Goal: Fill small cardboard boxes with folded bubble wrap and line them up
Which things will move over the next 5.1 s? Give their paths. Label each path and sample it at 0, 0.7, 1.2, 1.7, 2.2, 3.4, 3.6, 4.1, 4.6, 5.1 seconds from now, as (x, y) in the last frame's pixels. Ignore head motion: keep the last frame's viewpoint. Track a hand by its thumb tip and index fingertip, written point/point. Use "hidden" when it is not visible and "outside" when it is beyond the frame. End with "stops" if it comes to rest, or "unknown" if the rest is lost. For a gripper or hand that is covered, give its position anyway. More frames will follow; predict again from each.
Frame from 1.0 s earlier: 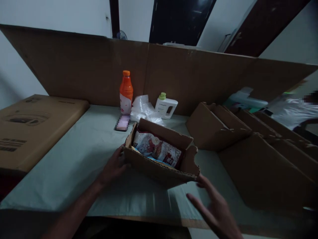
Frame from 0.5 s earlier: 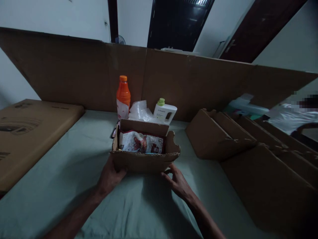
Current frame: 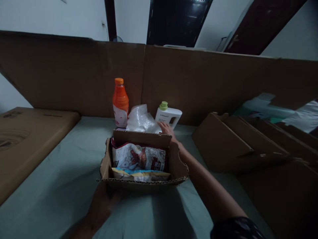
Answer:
small open cardboard box with snack packets: (142, 165) (137, 166) (140, 169) (145, 167) (139, 168) (151, 147) stops
bubble wrap strip: (149, 125) (189, 186) (188, 214) (188, 214) (184, 193) (156, 230) (156, 230) outside outside outside
left hand: (118, 187)/(115, 182) (119, 187)/(112, 173) (118, 188)/(114, 172) (122, 190)/(116, 181) (119, 192)/(113, 173) (133, 161)/(130, 147) (123, 184)/(122, 165) (103, 218)/(109, 216) (155, 185)/(158, 181) outside
right hand: (158, 131)/(156, 124) (204, 205)/(197, 202) (180, 170)/(167, 161) (182, 172)/(172, 163) (191, 214)/(188, 220) (167, 165)/(167, 157) (184, 178)/(183, 167) outside/(199, 217) outside unknown

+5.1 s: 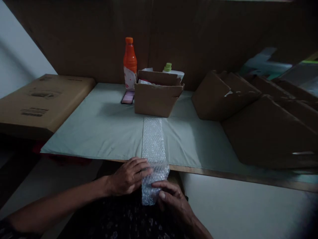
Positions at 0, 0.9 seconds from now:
bubble wrap strip: (155, 159) (153, 141)
left hand: (140, 180)/(152, 174) (142, 157)/(145, 142)
right hand: (161, 193)/(152, 187) (162, 161)/(155, 157)

